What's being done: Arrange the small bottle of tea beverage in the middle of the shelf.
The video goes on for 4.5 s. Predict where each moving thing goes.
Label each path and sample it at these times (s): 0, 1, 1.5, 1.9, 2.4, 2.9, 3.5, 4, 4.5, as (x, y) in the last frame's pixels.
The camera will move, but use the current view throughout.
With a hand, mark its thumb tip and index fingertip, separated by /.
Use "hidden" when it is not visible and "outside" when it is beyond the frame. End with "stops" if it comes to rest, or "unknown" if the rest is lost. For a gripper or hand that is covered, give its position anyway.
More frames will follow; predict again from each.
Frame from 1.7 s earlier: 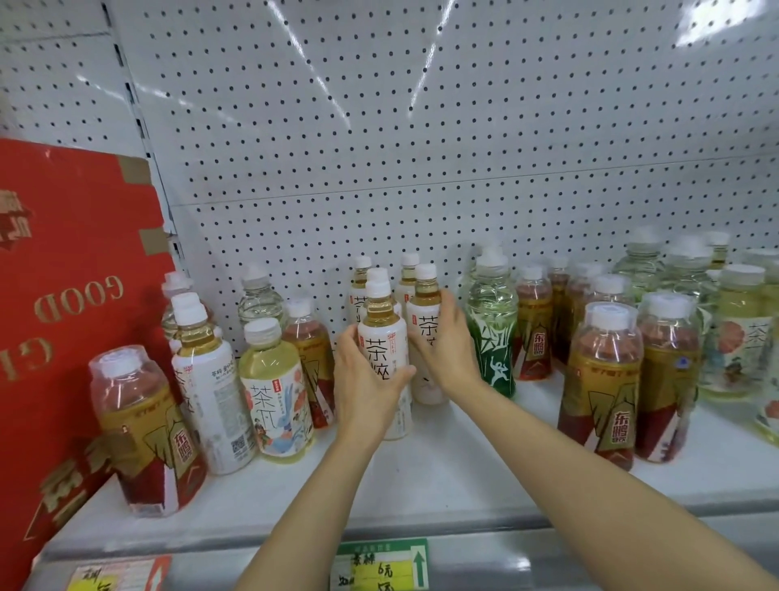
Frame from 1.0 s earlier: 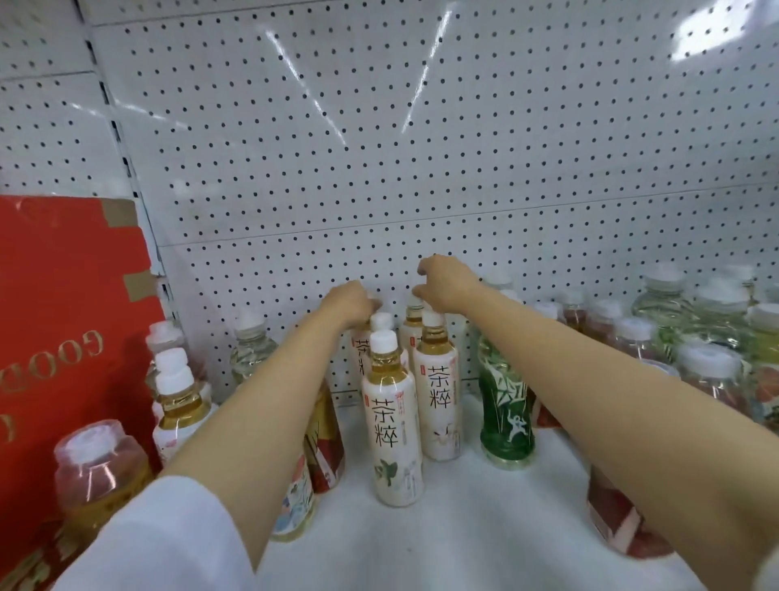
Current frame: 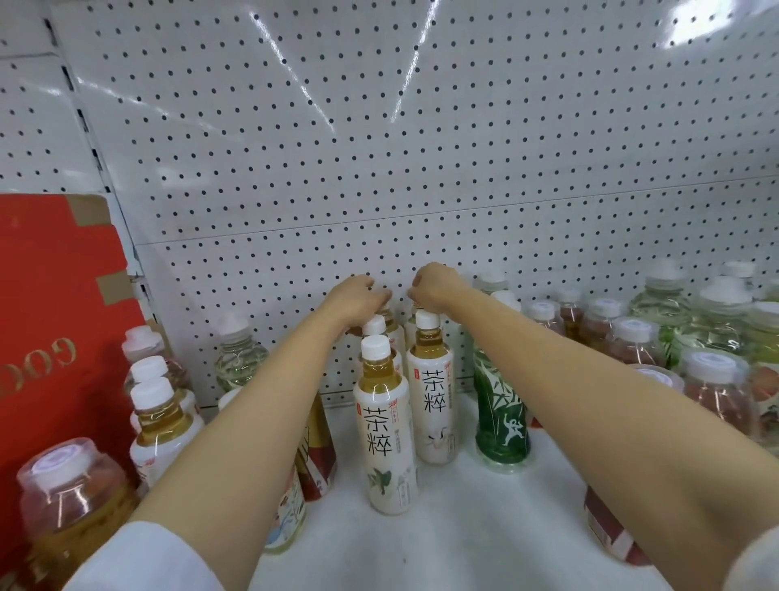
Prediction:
green sports drink bottle: (502, 392) (502, 392) (509, 388) (472, 422) (305, 499) (280, 509) (321, 481) (335, 464) (330, 481)
green sports drink bottle: (489, 311) (489, 311) (489, 311) (489, 311) (492, 346) (489, 286) (467, 397) (405, 473) (406, 471)
left hand: (388, 285)/(373, 276) (414, 387)/(364, 349) (527, 355)/(476, 317) (522, 399)/(434, 337) (357, 487)/(271, 411) (323, 474)/(251, 412) (373, 453)/(301, 374) (365, 425)/(306, 370) (206, 384)/(178, 342)
right hand: (414, 288)/(419, 285) (465, 354)/(444, 315) (571, 365)/(565, 338) (534, 290)/(529, 283) (471, 310)/(500, 258) (464, 251)/(510, 181) (425, 349)/(466, 240) (345, 443)/(394, 330) (357, 455)/(413, 345)

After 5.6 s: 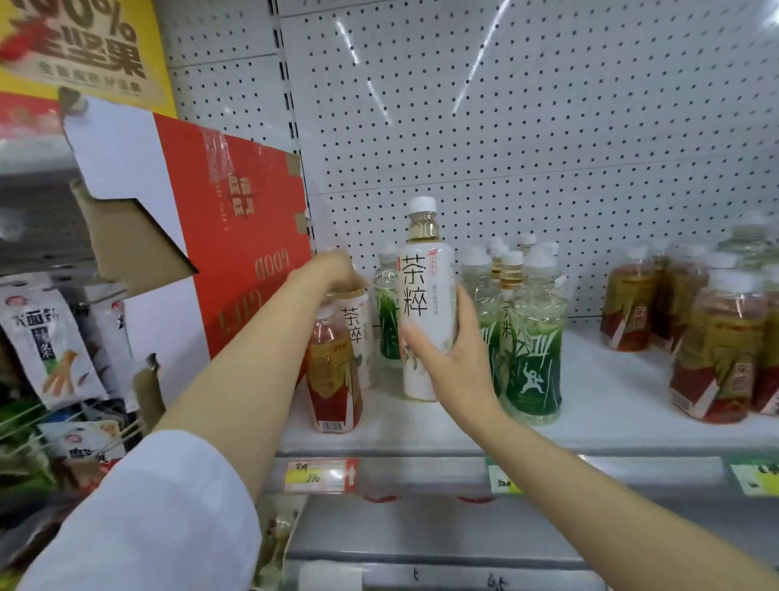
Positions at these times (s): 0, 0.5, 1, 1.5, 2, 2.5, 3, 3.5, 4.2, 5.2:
white-label tea bottle with leaf print: (425, 305) (486, 352) (609, 368) (666, 354) (603, 330) (604, 320) stops
white-label tea bottle with leaf print: (353, 329) (361, 277) (443, 238) (596, 324) (570, 359) (602, 355) (608, 350) (577, 343) stops
yellow tea bottle with grapefruit label: (419, 340) (419, 340) (419, 340) (419, 340) (419, 340) (419, 340) (419, 340) (419, 340) (421, 345) (610, 398)
left hand: (367, 280)/(340, 276) (356, 225)/(329, 222) (445, 98)/(431, 122) (602, 205)/(587, 224) (565, 251)/(556, 265) (600, 257)/(580, 269) (583, 275)/(535, 246) (553, 291)/(525, 240) (443, 341)/(401, 310) (437, 295)/(425, 284)
right hand: (402, 325)/(433, 280) (466, 369)/(501, 324) (587, 390)/(631, 344) (659, 389)/(695, 324) (587, 349)/(612, 311) (632, 365)/(620, 329) (585, 387)/(611, 329) (556, 376)/(594, 320) (575, 384)/(610, 334) (591, 422)/(602, 364)

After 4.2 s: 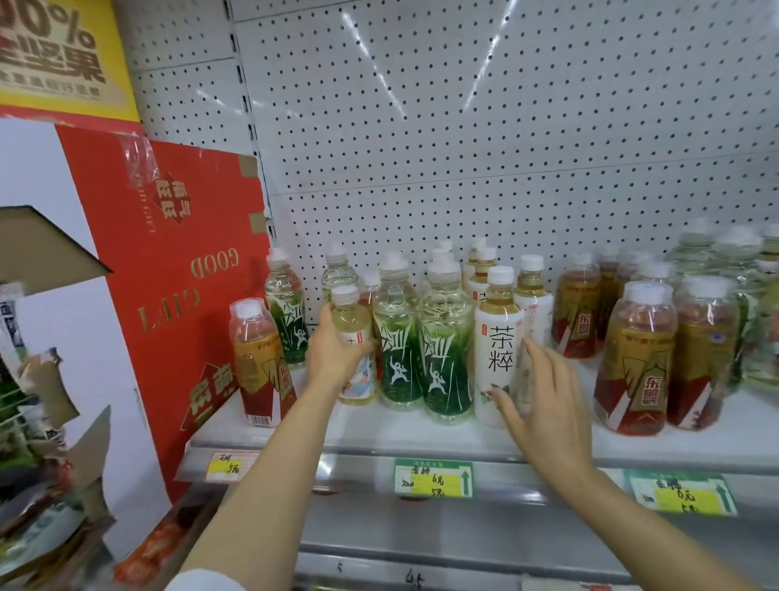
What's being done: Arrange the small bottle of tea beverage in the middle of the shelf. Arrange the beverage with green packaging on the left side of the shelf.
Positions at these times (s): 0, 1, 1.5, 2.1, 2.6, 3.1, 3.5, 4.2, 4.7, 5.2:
yellow tea bottle with grapefruit label: (353, 346) (493, 407) (547, 441) outside outside outside outside outside outside outside
gold and red energy drink bottle: (371, 311) (373, 328) (331, 307) (660, 387) (667, 372) (635, 362) stops
left hand: (377, 342)/(340, 310) (378, 297)/(371, 285) (349, 269)/(312, 271) (723, 316)/(597, 290) (713, 318)/(628, 298) (685, 322)/(596, 295) outside outside outside (774, 257)/(755, 247)
right hand: (493, 390)/(529, 342) (471, 429)/(502, 373) (523, 470)/(558, 407) outside outside outside outside outside outside outside

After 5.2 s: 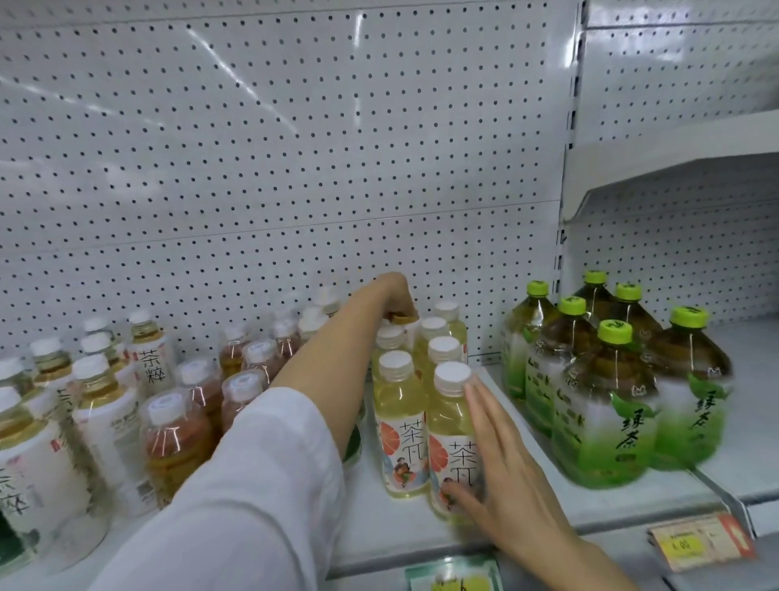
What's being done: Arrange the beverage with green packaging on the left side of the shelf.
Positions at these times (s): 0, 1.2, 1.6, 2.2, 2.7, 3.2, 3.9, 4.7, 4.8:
white-label tea bottle with flower print: (403, 329) (189, 392) (48, 528) outside outside (94, 475) (84, 476) stops
green sports drink bottle: (324, 392) (324, 392) (324, 392) (330, 370) (252, 408) outside outside outside outside
left hand: (414, 314)/(400, 305) (153, 224)/(158, 263) outside/(22, 369) outside outside (116, 396)/(128, 364) outside outside outside
right hand: (436, 485)/(477, 380) (395, 476)/(406, 407) (305, 406)/(337, 342) (297, 372)/(344, 313) (204, 419)/(286, 320) outside/(92, 476) outside outside outside

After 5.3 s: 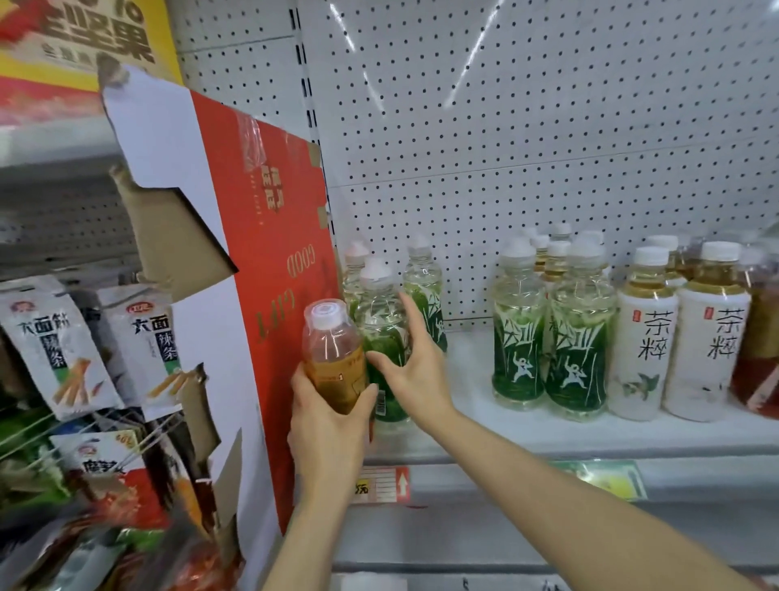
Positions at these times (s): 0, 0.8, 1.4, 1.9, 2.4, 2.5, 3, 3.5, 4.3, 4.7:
green sports drink bottle: (519, 327) (519, 327) (492, 326) (435, 328) stops
gold and red energy drink bottle: (336, 375) (536, 369) (629, 381) (710, 397) outside outside outside outside outside outside
left hand: (374, 383)/(310, 359) (560, 420)/(515, 341) (520, 336)/(475, 309) (461, 342)/(403, 324) (761, 300)/(723, 224) outside/(753, 220) outside outside outside outside
right hand: (368, 352)/(399, 289) (522, 382)/(543, 327) (648, 365)/(637, 324) (735, 385)/(722, 339) outside outside outside outside outside (765, 256)/outside

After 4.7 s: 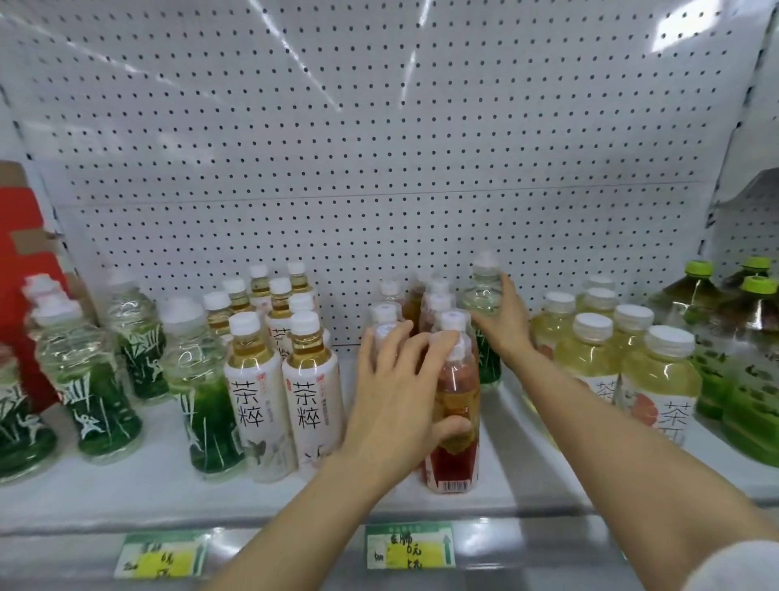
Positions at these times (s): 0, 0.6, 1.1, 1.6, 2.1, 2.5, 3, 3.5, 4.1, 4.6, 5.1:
green sports drink bottle: (85, 380) (85, 380) (85, 380) (85, 380) (85, 380) (38, 387) outside outside outside (58, 377) (99, 366)
green sports drink bottle: (12, 414) (12, 414) (12, 414) (12, 414) (12, 414) (12, 414) (12, 414) (21, 372) outside stops
green sports drink bottle: (486, 323) (517, 243) (528, 363) (426, 503) (80, 526) (16, 445) (13, 430) outside (2, 399) outside outside
left hand: (475, 421)/(448, 331) (474, 418)/(451, 331) (462, 412)/(444, 321) (379, 444)/(360, 355) (130, 470)/(118, 408) (115, 404)/(59, 364) (33, 416)/(13, 393) (45, 397)/(34, 376) (22, 435)/(9, 397) (16, 439)/outside (25, 438)/outside
right hand: (456, 309)/(489, 276) (490, 216)/(543, 161) (511, 297)/(552, 233) (400, 435)/(447, 325) (78, 474)/(169, 360) (19, 408)/(93, 331) (12, 400)/(80, 331) outside/(37, 333) (42, 391)/(101, 357) (92, 403)/(139, 371) (151, 421)/(203, 385)

